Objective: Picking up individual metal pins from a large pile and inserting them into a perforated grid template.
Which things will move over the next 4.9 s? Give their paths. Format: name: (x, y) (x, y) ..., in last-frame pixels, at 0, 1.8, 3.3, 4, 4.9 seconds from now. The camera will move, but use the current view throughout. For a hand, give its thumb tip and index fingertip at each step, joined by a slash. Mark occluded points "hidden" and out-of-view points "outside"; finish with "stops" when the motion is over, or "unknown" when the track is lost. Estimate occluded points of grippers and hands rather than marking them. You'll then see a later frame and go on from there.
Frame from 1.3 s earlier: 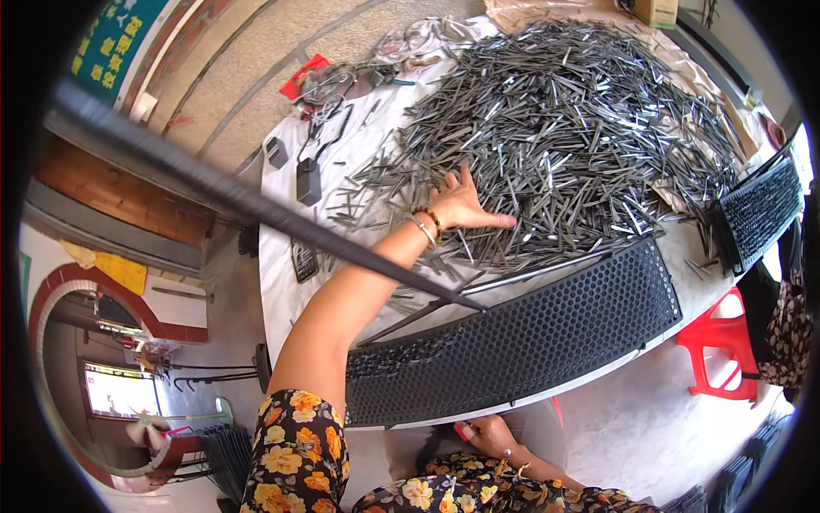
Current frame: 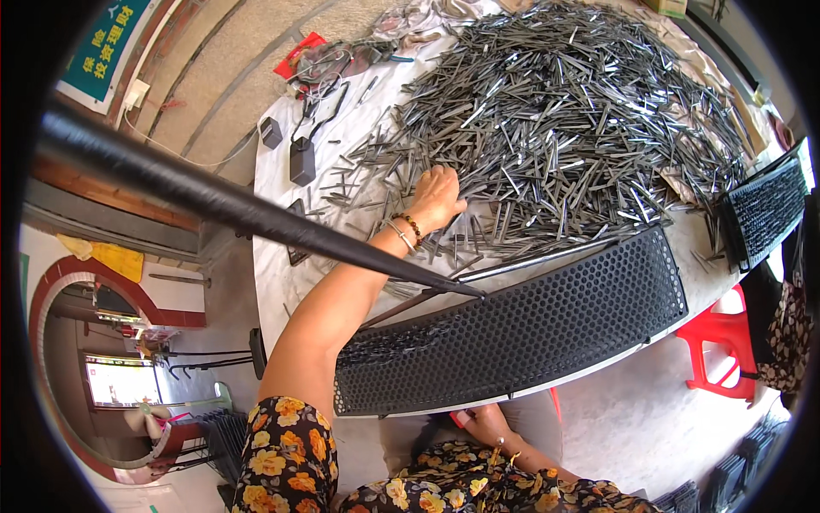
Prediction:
bundle of metal pins: hidden (367, 189) (317, 396) (395, 426) (377, 433)
left hand: (460, 202)/(446, 184) (383, 179)/(381, 184) (292, 367)/(308, 375) (401, 416)/(411, 423) (384, 437)/(398, 431)
right hand: (457, 412)/(454, 403) (469, 407)/(467, 397) (359, 380)/(356, 378) (402, 338)/(400, 326) (361, 399)/(366, 396)

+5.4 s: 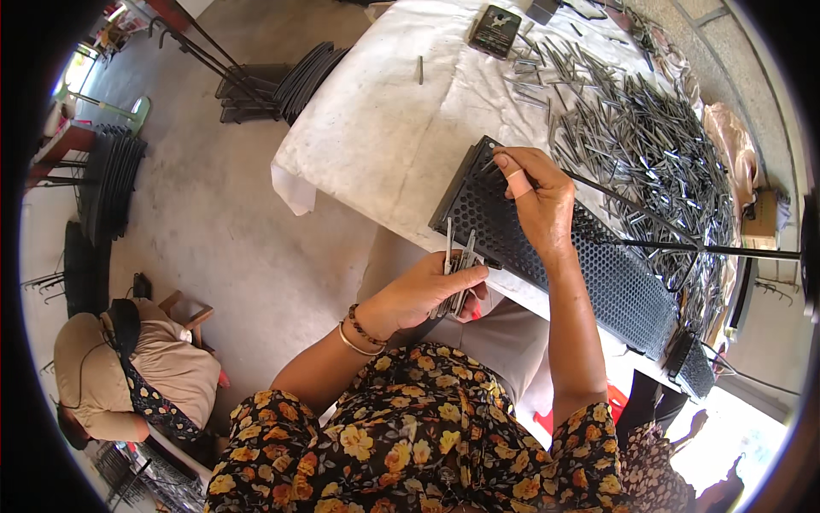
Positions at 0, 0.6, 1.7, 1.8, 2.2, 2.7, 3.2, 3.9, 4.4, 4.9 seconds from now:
bundle of metal pins: (457, 272) (456, 272) (471, 268) (471, 265) (464, 272) (470, 271) (469, 267) (470, 266) (473, 265) (465, 267)
left hand: (484, 269)/(484, 279) (482, 273)/(484, 276) (490, 287)/(494, 288) (493, 285)/(495, 287) (486, 276)/(490, 279) (494, 279)/(490, 288) (492, 271)/(493, 277) (485, 270)/(491, 278) (488, 273)/(493, 275) (482, 273)/(488, 276)
right hand: (503, 162)/(501, 151) (491, 177)/(492, 165) (475, 232)/(473, 216) (493, 214)/(492, 199) (512, 176)/(516, 164) (476, 232)/(477, 223) (529, 175)/(534, 173) (507, 185)/(515, 177) (491, 239)/(491, 238) (529, 188)/(532, 183)

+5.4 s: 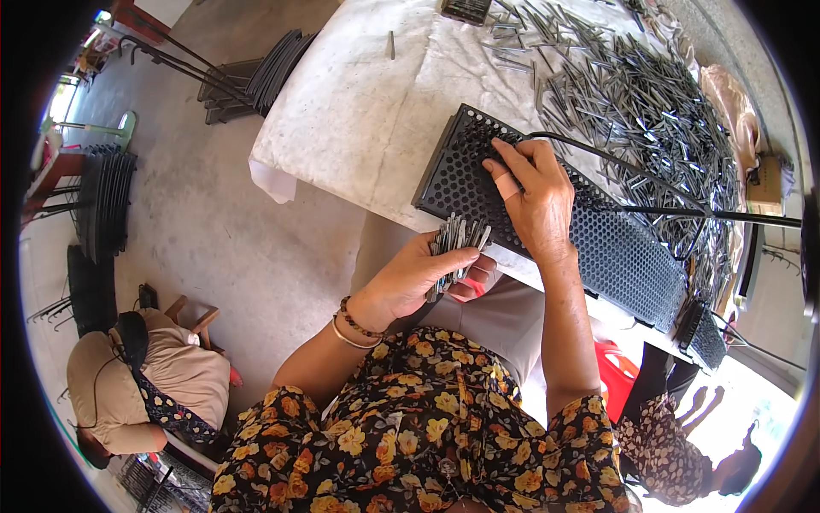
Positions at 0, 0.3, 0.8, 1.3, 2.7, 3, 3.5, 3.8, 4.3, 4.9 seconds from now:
bundle of metal pins: (459, 242) (461, 242) (455, 242) (452, 247) (453, 241) (447, 240) (481, 251) (497, 264) stops
single metal pin: hidden hidden (495, 228) (517, 165) hidden hidden hidden hidden hidden hidden
left hand: (474, 248)/(483, 248) (480, 252)/(489, 251) (479, 244)/(490, 243) (475, 245)/(485, 247) (470, 243)/(482, 246) (467, 242)/(477, 245) (504, 265)/(510, 264) (517, 261)/(530, 265) (513, 266)/(523, 269) (514, 275)/(523, 274)
right hand: (494, 165)/(502, 149) (506, 165)/(512, 148) (509, 208)/(503, 204) (532, 166)/(537, 153) (521, 178)/(529, 166) (524, 190)/(531, 178) (516, 225)/(511, 220) (561, 175)/(565, 166) (536, 178)/(541, 165) (538, 179)/(543, 164)

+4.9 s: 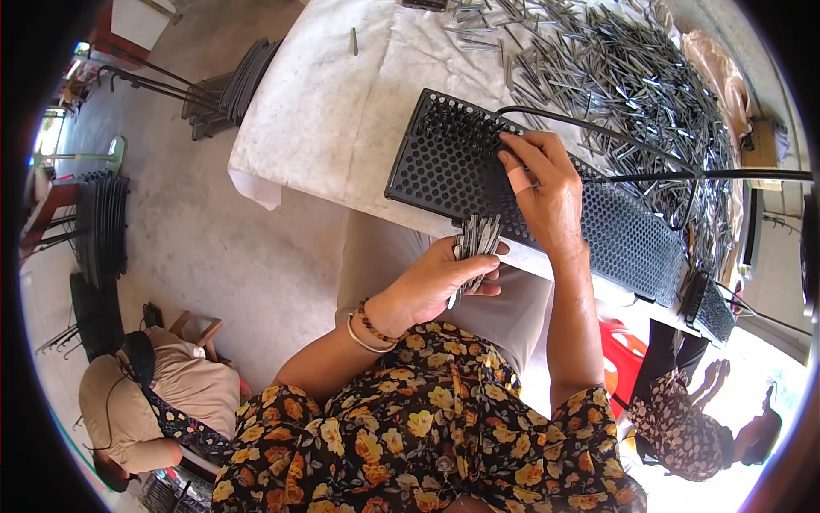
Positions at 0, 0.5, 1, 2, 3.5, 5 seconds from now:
left hand: (495, 258)/(506, 255) (498, 251)/(503, 249) (496, 239)/(504, 241) (501, 256)/(510, 254) (499, 250)/(510, 248) (500, 250)/(510, 245)
right hand: (510, 156)/(513, 140) (513, 172)/(522, 161) (532, 179)/(531, 177) (503, 155)/(513, 145) (524, 160)/(530, 149) (547, 166)/(552, 153)

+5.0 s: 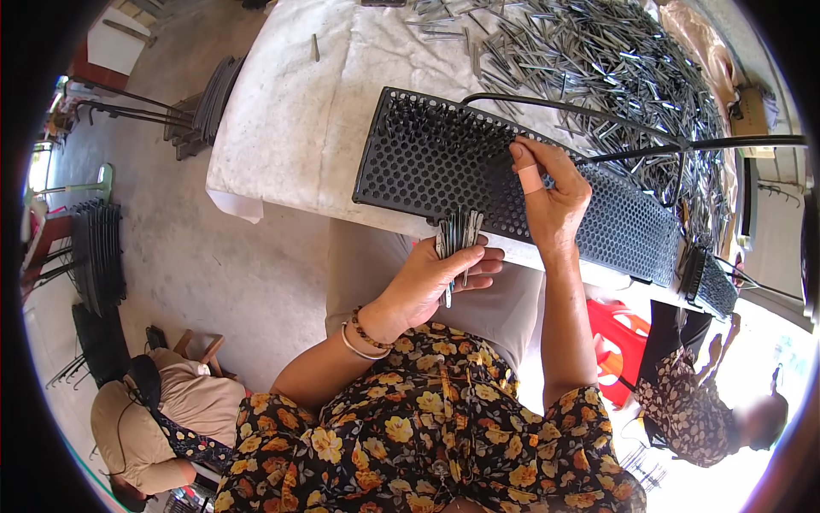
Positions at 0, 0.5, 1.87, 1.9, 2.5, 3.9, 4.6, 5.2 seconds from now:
right hand: (519, 152)/(524, 139) (510, 154)/(516, 141) (505, 161)/(510, 148) (506, 161)/(511, 149) (506, 162)/(514, 152) (549, 162)/(557, 150) (494, 213)/(496, 203) (548, 156)/(554, 150)

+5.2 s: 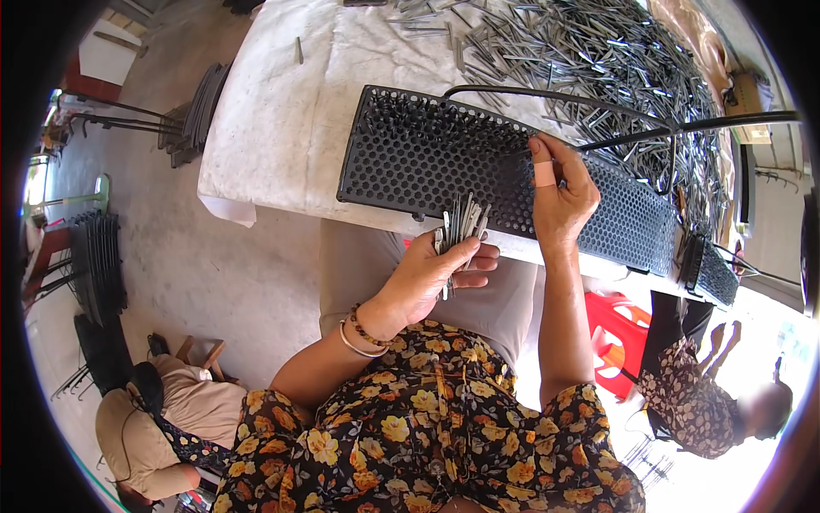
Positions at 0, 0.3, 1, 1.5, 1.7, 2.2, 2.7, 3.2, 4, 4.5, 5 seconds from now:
bundle of metal pins: (460, 232) (460, 232) (463, 233) (466, 237) (464, 236) (463, 233) (466, 233) (466, 239) (433, 228) (369, 217) (371, 216)
single metal pin: hidden hidden hidden hidden hidden (479, 210) (494, 200) hidden hidden hidden hidden
single metal pin: hidden hidden hidden hidden hidden hidden hidden hidden (461, 230) (370, 131) hidden
left hand: (474, 237)/(486, 241) (475, 238)/(487, 240) (477, 236)/(491, 242) (477, 240)/(491, 243) (479, 240)/(491, 242) (473, 236)/(487, 242) (473, 237)/(489, 240) (481, 248)/(493, 246) (448, 232)/(465, 224) (377, 213)/(398, 218) (380, 216)/(395, 219)
right hand: (534, 146)/(541, 139) (516, 156)/(522, 146) (547, 147)/(551, 143) (526, 158)/(535, 148) (483, 205)/(484, 199) (518, 144)/(521, 135) (513, 174)/(514, 175) (531, 150)/(536, 145) (468, 200)/(466, 196) (378, 117)/(381, 104) (370, 137)/(371, 121)

